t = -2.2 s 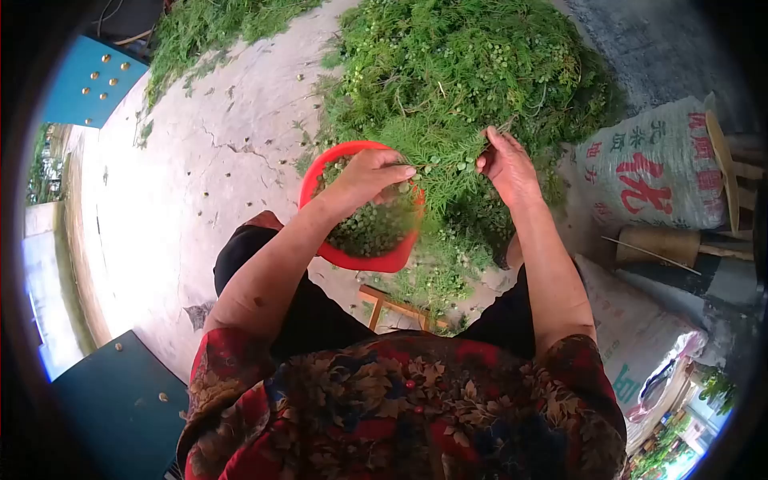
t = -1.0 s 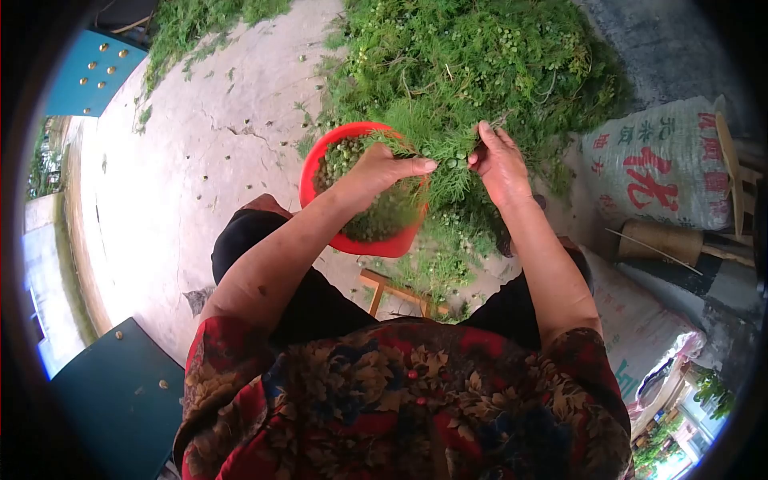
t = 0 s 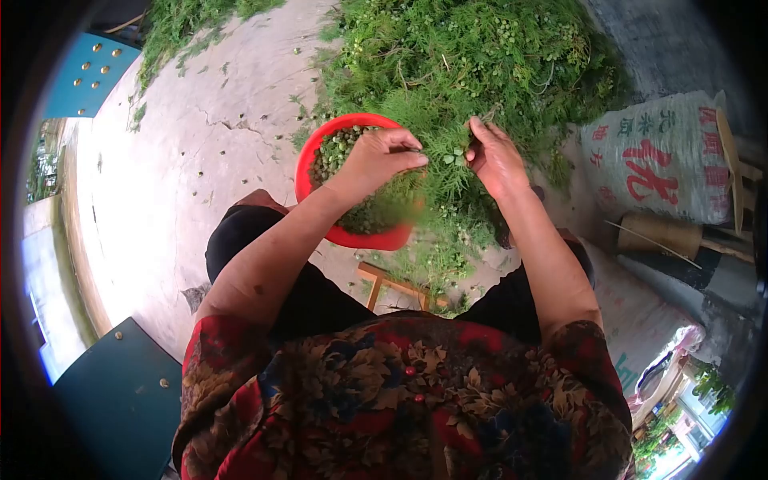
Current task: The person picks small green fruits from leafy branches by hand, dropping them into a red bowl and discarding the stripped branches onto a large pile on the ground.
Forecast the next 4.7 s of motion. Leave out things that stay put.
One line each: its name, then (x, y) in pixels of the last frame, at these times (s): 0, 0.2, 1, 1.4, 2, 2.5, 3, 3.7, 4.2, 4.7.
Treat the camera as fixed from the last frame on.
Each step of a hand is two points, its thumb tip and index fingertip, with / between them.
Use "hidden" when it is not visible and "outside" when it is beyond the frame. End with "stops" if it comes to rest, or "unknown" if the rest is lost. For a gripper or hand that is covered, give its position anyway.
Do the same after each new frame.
leafy cypress branch: (442, 156) (452, 148) (429, 150) (430, 147) (443, 143) (446, 145) (442, 148) (454, 141) (473, 151) hidden
left hand: (422, 161)/(422, 156) (397, 142)/(398, 137) (435, 164)/(425, 152) (432, 152)/(423, 145) (427, 149)/(430, 135) (422, 140)/(406, 143) (418, 147)/(416, 137) (402, 154)/(396, 154) (409, 192)/(398, 185) (385, 208)/(384, 195)
right hand: (477, 118)/(469, 125) (492, 117)/(485, 123) (451, 133)/(445, 132) (463, 125)/(457, 127) (496, 113)/(484, 113) (488, 119)/(476, 122) (491, 120)/(481, 121) (513, 115)/(504, 115) (514, 136)/(513, 138) outside

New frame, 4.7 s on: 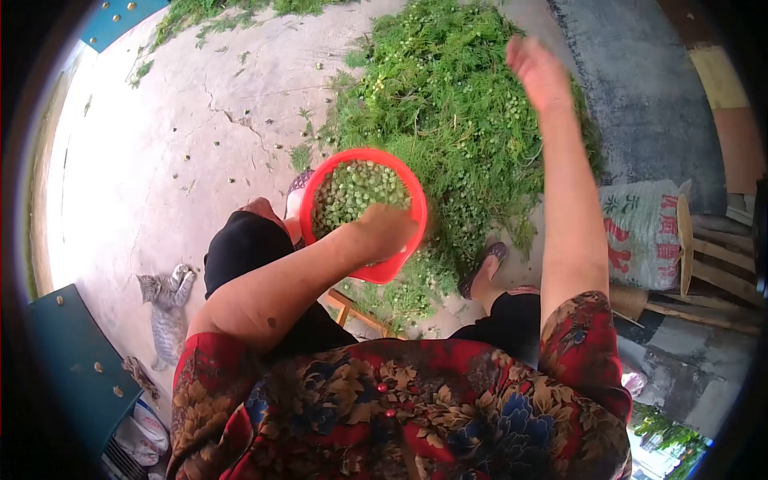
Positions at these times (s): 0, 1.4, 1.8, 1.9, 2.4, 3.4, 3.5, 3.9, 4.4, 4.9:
leafy cypress branch: hidden (504, 203) (503, 213) (506, 207) (482, 211) (471, 197) (480, 185) (472, 184) (474, 195) (462, 186)
left hand: (400, 246)/(400, 234) (467, 223)/(471, 187) (479, 234)/(469, 216) (488, 212)/(473, 199) (470, 211)/(464, 198) (457, 207)/(448, 208) (440, 208)/(429, 205) (476, 218)/(463, 211) (464, 227)/(439, 233) (456, 217)/(429, 222)
right hand: (522, 42)/(513, 42) (542, 186)/(531, 177) (528, 185)/(508, 180) (532, 176)/(512, 177) (506, 172)/(488, 175) (507, 169)/(498, 182) (525, 168)/(517, 179) (514, 163)/(499, 176) (512, 163)/(500, 178) (506, 160)/(492, 172)

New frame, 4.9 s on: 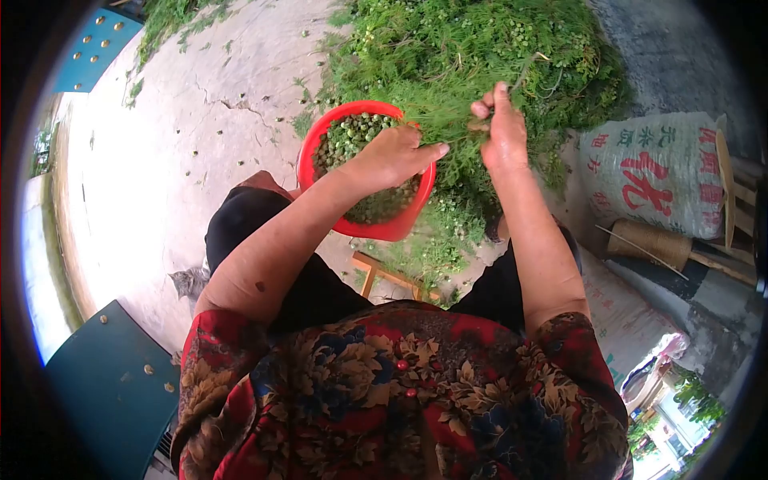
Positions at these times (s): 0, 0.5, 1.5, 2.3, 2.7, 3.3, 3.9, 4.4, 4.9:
leafy cypress branch: (454, 120) (405, 129) (503, 145) hidden hidden hidden hidden hidden hidden
long-stemmed cypress branch: hidden hidden hidden hidden (523, 87) (506, 144) (494, 142) (481, 143) (482, 144)
left hand: (448, 156)/(419, 167) (380, 141)/(371, 127) (401, 212)/(401, 194) (400, 198)/(409, 188) (416, 183)/(418, 177) (484, 159)/(479, 136) (465, 134)/(448, 117) (468, 150)/(450, 147) (476, 136)/(467, 154)
right hand: (506, 83)/(492, 100) (421, 135)/(416, 120) (475, 119)/(487, 112) (444, 86)/(444, 83) (578, 65)/(563, 70) (573, 102)/(555, 112) (536, 96)/(515, 110) (534, 93)/(512, 101) (510, 96)/(490, 104)

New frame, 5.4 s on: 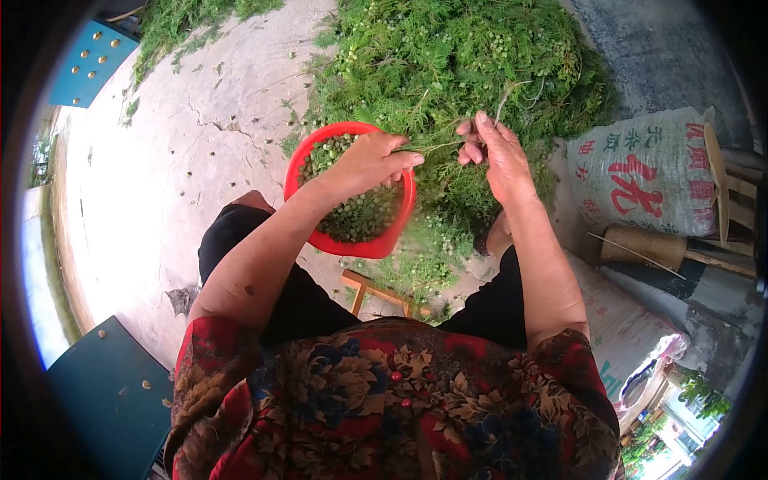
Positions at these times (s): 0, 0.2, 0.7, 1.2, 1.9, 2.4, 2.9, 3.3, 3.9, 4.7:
long-stemmed cypress branch: (449, 149) (450, 149) (462, 156) (452, 159) (449, 150) (464, 132) (452, 140) (443, 134) (400, 154) (439, 155)
left hand: (419, 157)/(406, 167) (405, 162)/(396, 163) (435, 172)/(435, 150) (434, 175)/(423, 166) (427, 166)/(400, 168) (394, 146)/(388, 146) (443, 172)/(430, 131) (440, 176)/(438, 144) (388, 171)/(389, 170) (368, 165)/(374, 140)
right hand: (482, 114)/(463, 131) (488, 111)/(475, 128) (492, 110)/(484, 123) (479, 114)/(471, 127) (490, 108)/(474, 114) (511, 105)/(500, 106) (494, 107)/(483, 108) (491, 103)/(476, 107) (411, 129)/(394, 150) (488, 104)/(471, 113)

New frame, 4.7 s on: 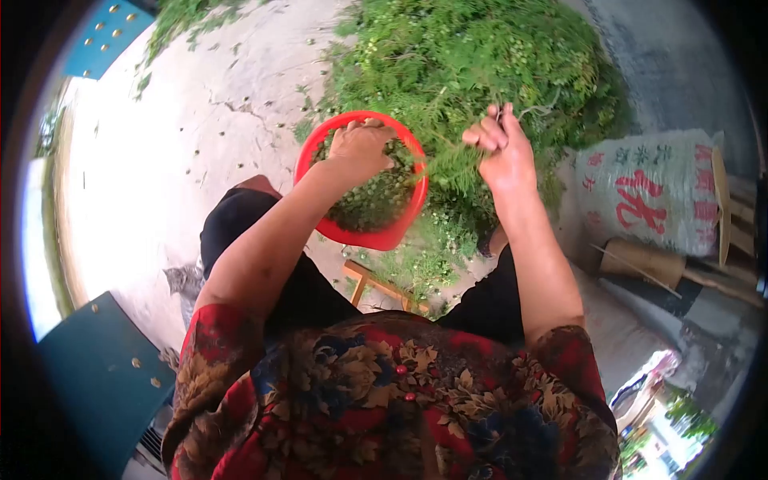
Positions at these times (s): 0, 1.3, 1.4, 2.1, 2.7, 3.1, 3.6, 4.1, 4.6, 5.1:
long-stemmed cypress branch: (458, 151) (462, 137) (462, 130) (527, 199) hidden hidden hidden hidden hidden hidden
leafy cypress branch with green cones: hidden hidden hidden hidden (462, 117) (514, 104) (469, 133) (458, 167) (455, 168) (425, 156)
left hand: (385, 156)/(392, 131) (446, 158)/(444, 140) (448, 146)/(452, 149) (414, 206)/(407, 200) (413, 216)/(407, 204) (408, 197)/(405, 194) (387, 74)/(387, 63) (424, 151)/(421, 151) (385, 131)/(383, 116) (424, 168)/(421, 157)
right hand: (510, 107)/(494, 114) (504, 97)/(475, 96) (504, 98)/(480, 98) (510, 166)/(517, 158) (457, 139)/(466, 145) (532, 123)/(530, 131) (533, 153)/(525, 163) (508, 162)/(501, 163) (497, 162)/(491, 171) (462, 158)/(457, 168)

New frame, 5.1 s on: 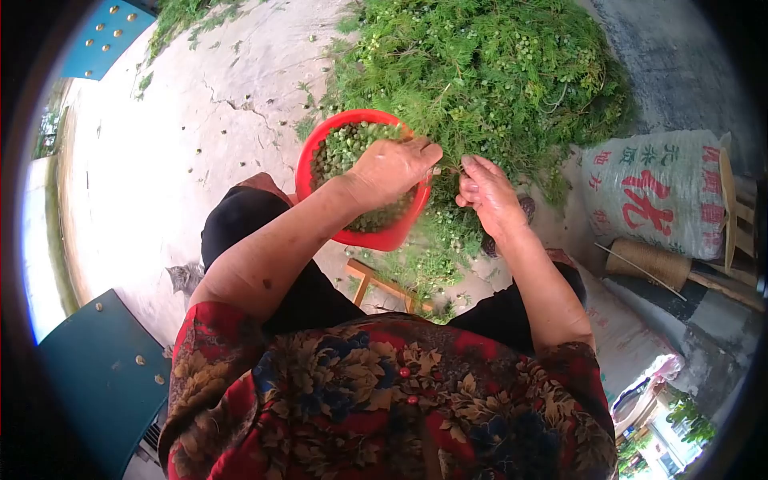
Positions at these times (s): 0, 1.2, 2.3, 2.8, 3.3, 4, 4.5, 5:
leafy cypress branch with green cones: (427, 156) (435, 155) (456, 159) (444, 159) (473, 136) hidden hidden hidden
leafy cypress sprig: hidden hidden hidden hidden hidden hidden (430, 103) (442, 123)
left hand: (427, 169)/(423, 157) (417, 175)/(417, 153) (394, 158)/(407, 130) (375, 142)/(371, 135) (457, 170)/(455, 146) (363, 78)/(366, 83) (391, 104)/(391, 109) (401, 102)/(400, 106)
right hand: (466, 159)/(461, 169) (488, 162)/(480, 169) (500, 172)/(497, 183) (497, 167)/(492, 175) (509, 160)/(503, 169) (498, 129)/(499, 131) (442, 106)/(441, 94) (461, 126)/(468, 133)

